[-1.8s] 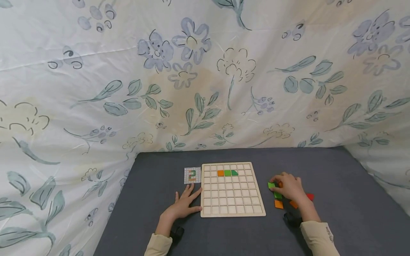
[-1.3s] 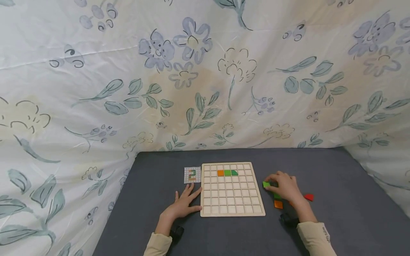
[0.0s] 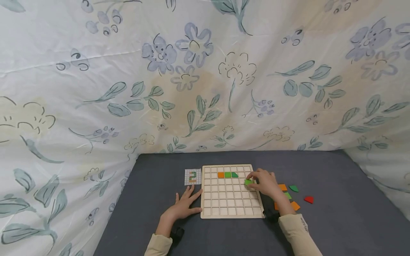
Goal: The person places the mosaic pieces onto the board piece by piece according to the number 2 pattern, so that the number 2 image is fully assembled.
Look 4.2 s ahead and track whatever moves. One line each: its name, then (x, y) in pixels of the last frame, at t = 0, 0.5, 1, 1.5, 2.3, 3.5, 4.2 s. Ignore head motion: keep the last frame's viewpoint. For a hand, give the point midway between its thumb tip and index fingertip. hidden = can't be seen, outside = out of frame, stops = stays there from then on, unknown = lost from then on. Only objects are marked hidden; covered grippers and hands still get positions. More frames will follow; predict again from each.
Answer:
light green square tile: (249, 183) (241, 182) (237, 181) stops
right hand: (249, 184) (240, 183) (237, 181) (235, 181) (238, 182) (260, 183) (275, 184)

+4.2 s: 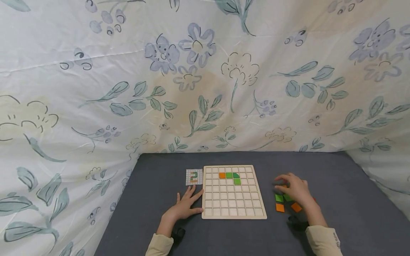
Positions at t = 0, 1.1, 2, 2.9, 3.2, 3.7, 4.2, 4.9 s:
dark green quarter-circle tile: (296, 189) (296, 189) (293, 185) (292, 185) stops
right hand: (277, 185) (296, 191) (301, 189) (296, 189) (296, 190) (297, 189) (295, 189) (293, 186)

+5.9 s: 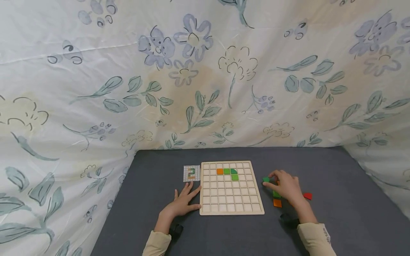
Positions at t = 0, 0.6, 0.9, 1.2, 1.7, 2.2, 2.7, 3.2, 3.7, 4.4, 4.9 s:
dark green quarter-circle tile: (267, 180) (257, 182) (252, 182) (247, 182) (240, 181) (236, 182) stops
right hand: (269, 182) (259, 184) (253, 184) (248, 185) (241, 184) (238, 185) (236, 185) (238, 185) (239, 185) (245, 185) (253, 186)

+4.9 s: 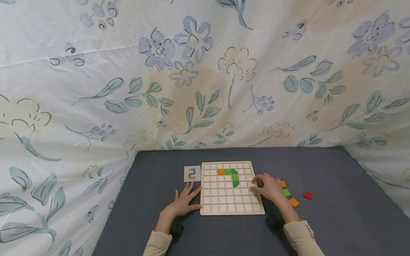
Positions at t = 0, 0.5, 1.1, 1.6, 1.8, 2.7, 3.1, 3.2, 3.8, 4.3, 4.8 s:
light green square tile: (277, 193) (277, 193) (277, 193) (277, 193) (277, 193) (275, 193) (272, 189) (270, 187) (259, 185) (250, 185) (242, 184)
right hand: (253, 187) (261, 188) (269, 192) (276, 195) (278, 195) (280, 195) (276, 191) (274, 190) (262, 188) (254, 187) (246, 187)

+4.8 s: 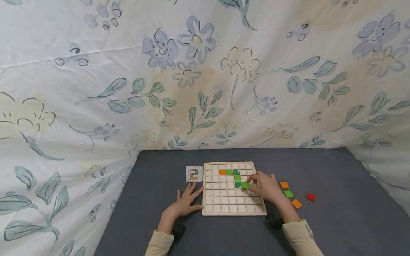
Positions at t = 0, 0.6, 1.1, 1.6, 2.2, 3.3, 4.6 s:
light green square tile: (245, 185) (237, 185) (232, 185) stops
right hand: (248, 187) (240, 187) (234, 188) (233, 188) (233, 187) (235, 186) (255, 188)

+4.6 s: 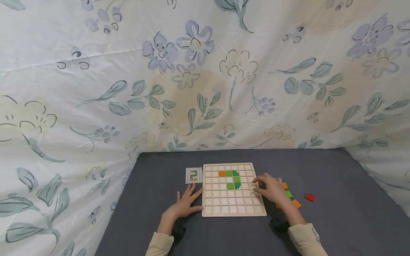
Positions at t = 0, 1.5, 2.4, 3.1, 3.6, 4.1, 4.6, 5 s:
right hand: (255, 188) (279, 192) (297, 195) (310, 197) (316, 198) (314, 197) stops

